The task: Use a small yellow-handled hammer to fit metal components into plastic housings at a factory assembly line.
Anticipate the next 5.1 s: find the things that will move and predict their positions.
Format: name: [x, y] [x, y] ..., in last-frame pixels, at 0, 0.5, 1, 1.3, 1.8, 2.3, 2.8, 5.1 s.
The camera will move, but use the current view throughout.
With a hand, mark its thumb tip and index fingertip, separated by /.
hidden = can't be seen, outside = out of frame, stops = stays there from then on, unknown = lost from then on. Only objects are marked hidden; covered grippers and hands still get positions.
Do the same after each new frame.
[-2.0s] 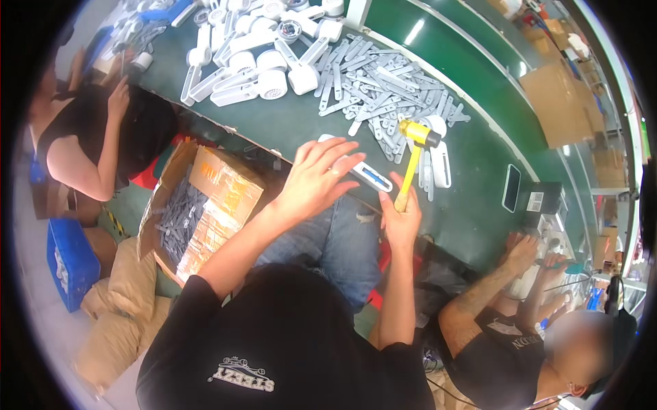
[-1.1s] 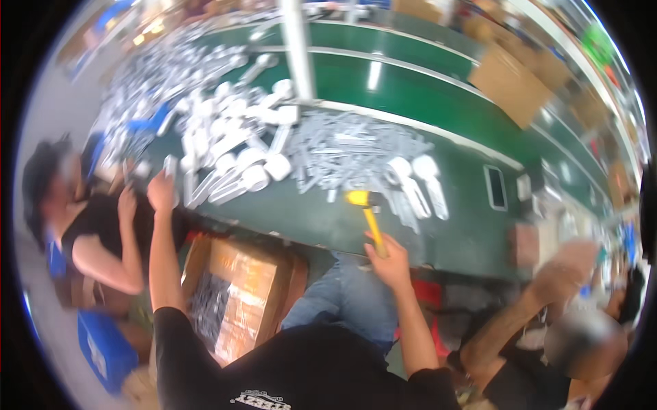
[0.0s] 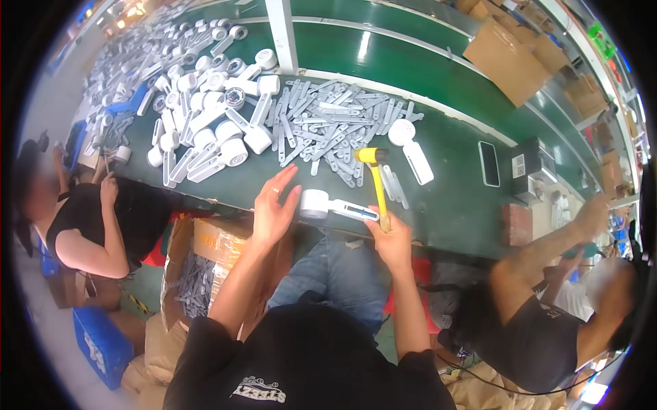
yellow-handled hammer: [378, 184] [429, 181] [430, 178] [404, 160] [414, 174] [390, 172] [396, 178] [349, 213]
white plastic fan housing: [335, 207] [338, 207] [338, 207] [338, 207] [342, 208] [346, 208] [354, 210] [316, 195]
flat gray metal strip: hidden hidden [328, 133] [347, 180] [357, 204] [357, 209] [364, 212] [314, 198]
left hand: [296, 189]/[295, 169] [355, 188]/[365, 177] [337, 131]/[336, 135] [328, 165]/[331, 174] [341, 215]/[339, 183] [342, 214]/[343, 203] [342, 214]/[359, 206] [306, 213]/[307, 200]
right hand: [373, 220]/[377, 207] [399, 206]/[400, 198] [399, 205]/[400, 195] [367, 196]/[369, 183] [383, 210]/[382, 205] [372, 212]/[372, 208] [373, 210]/[370, 208] [362, 260]/[366, 235]

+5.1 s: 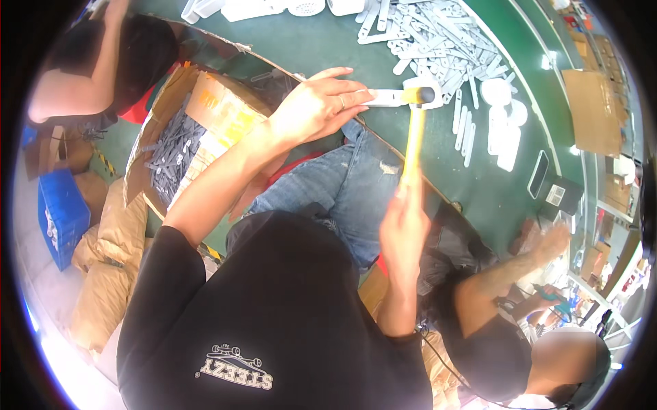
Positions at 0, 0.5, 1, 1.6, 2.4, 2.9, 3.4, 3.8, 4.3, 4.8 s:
yellow-handled hammer: [415, 136] [416, 135] [471, 153] [424, 149] [483, 127] [513, 184] [507, 181] [516, 187] [497, 153] [507, 153]
white plastic fan housing: [395, 96] [399, 95] [402, 94] [394, 99] [189, 32] hidden hidden hidden hidden hidden
white plastic fan housing: [497, 115] [497, 115] [497, 115] [497, 115] [497, 115] [497, 115] [493, 109] [397, 100] stops
flat gray metal strip: [382, 97] [384, 97] [386, 96] [380, 101] [179, 49] hidden hidden hidden hidden hidden
right hand: [405, 197]/[420, 170] [404, 191]/[422, 166] [416, 208]/[439, 181] [388, 200]/[405, 171] [460, 160]/[467, 143] [476, 183]/[485, 174] [472, 182]/[471, 175] [481, 185]/[481, 178] [457, 161]/[456, 156] [466, 161]/[465, 151]

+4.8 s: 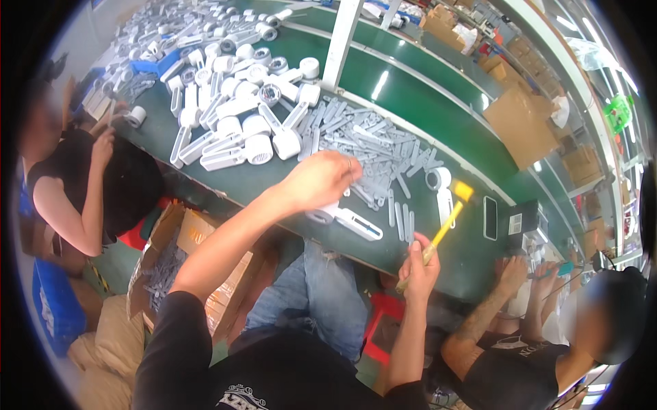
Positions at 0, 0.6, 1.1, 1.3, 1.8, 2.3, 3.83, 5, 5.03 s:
yellow-handled hammer: [447, 221] [406, 190] [385, 189] [397, 200] [403, 212] [411, 260] [414, 262] [438, 215] [452, 217]
white plastic fan housing: [344, 217] [351, 221] [351, 223] [353, 222] [358, 224] [360, 224] [375, 232] [163, 103] [163, 103]
flat gray metal strip: [359, 192] [362, 221] [361, 227] [362, 226] [366, 228] [367, 227] [364, 233] hidden hidden
left hand: [354, 179]/[354, 177] [346, 227]/[355, 197] [348, 227]/[350, 218] [348, 229]/[351, 219] [341, 225]/[363, 224] [345, 223]/[364, 223] [343, 244]/[361, 226] [192, 109]/[182, 101] [192, 108]/[181, 97]
right hand: [414, 244]/[412, 236] [379, 227]/[377, 223] [371, 229]/[371, 224] [376, 229]/[376, 228] [392, 253]/[392, 239] [392, 308]/[400, 284] [391, 315]/[404, 289] [410, 249]/[428, 238] [418, 244]/[436, 238]

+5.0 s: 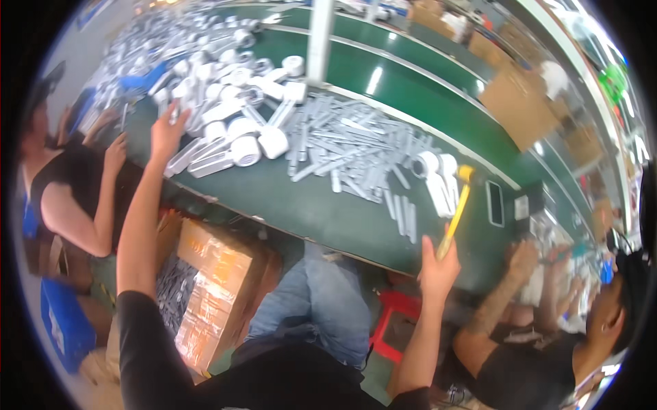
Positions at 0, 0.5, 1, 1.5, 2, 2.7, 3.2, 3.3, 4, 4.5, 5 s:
yellow-handled hammer: [458, 208] [470, 176] [371, 200] [417, 231] [389, 196] [405, 196] [425, 263] [411, 266] [428, 261] [412, 245] [411, 246]
white plastic fan housing: [433, 181] [442, 185] [343, 222] [346, 221] [352, 224] [361, 227] [364, 229] [365, 228] [362, 240] [361, 216] [361, 217]
flat gray metal strip: hidden hidden [317, 165] [355, 247] [364, 227] [369, 233] [373, 234] [373, 233] [360, 255] [348, 220] [348, 222]
left hand: [187, 113]/[176, 103] [259, 198]/[264, 180] [305, 170]/[304, 165] [359, 267]/[360, 262] [351, 233]/[354, 205] [349, 234]/[366, 232] [350, 229]/[367, 230] [350, 229]/[367, 230] [358, 241]/[375, 242] [333, 235]/[344, 221] [337, 235]/[348, 214]
right hand: [424, 239]/[443, 232] [453, 209]/[462, 209] [377, 241]/[390, 224] [367, 263]/[368, 258] [378, 237]/[376, 227] [380, 233]/[377, 234] [413, 310]/[421, 286] [402, 311]/[409, 289] [419, 308]/[423, 287] [399, 308]/[407, 278] [389, 304]/[397, 275]

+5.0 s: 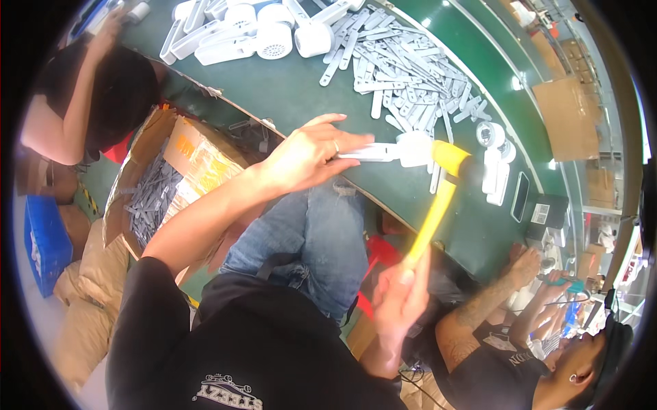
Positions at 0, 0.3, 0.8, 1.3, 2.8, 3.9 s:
yellow-handled hammer: [437, 203] [380, 183] [458, 163] [503, 155] [476, 170] [443, 139]
white plastic fan housing: [390, 152] [378, 145] outside hidden hidden hidden
white plastic fan housing: [491, 156] [491, 156] [491, 156] [492, 153] [387, 158] [387, 159]
flat gray metal strip: [372, 153] [353, 146] [220, 6] hidden hidden hidden
left hand: [352, 165]/[375, 144] [344, 158]/[356, 109] [219, 12]/[213, 3] [239, 49]/[245, 29] [367, 158]/[393, 126] [365, 158]/[390, 162]
right hand: [396, 264]/[412, 232] [374, 244]/[386, 211] [436, 203]/[445, 182] [481, 178]/[491, 180] [421, 188]/[411, 191] [404, 170]/[399, 171]

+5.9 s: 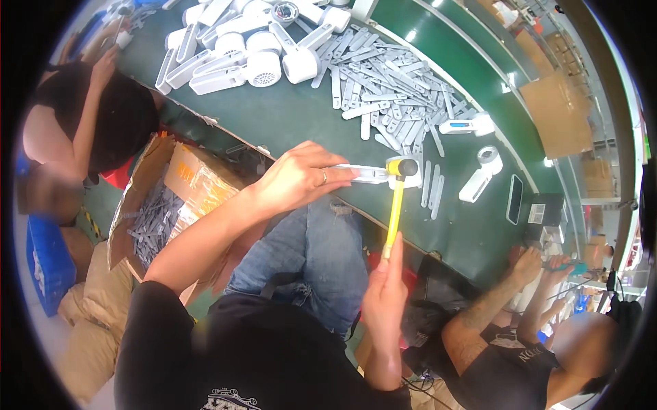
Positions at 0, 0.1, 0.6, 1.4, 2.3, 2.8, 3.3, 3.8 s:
yellow-handled hammer: [396, 205] [424, 217] [396, 206] [404, 202] [375, 204] [473, 215] [494, 190] [509, 183]
white plastic fan housing: [378, 174] [379, 174] [378, 171] [379, 167] [374, 167] [254, 100] [171, 46] hidden
flat gray metal strip: [361, 173] [363, 173] [361, 171] [364, 167] [351, 167] [229, 116] hidden hidden
left hand: [343, 188]/[355, 173] [344, 186]/[356, 171] [343, 185]/[355, 173] [343, 182]/[355, 168] [345, 180]/[351, 139] [216, 136]/[211, 119] [163, 50]/[159, 45] [230, 127]/[232, 105]
right hand: [380, 265]/[401, 236] [386, 278]/[407, 247] [384, 277]/[406, 247] [383, 275]/[406, 245] [369, 274]/[388, 240] [427, 262]/[443, 243] [460, 213]/[480, 211] [470, 213]/[475, 218]

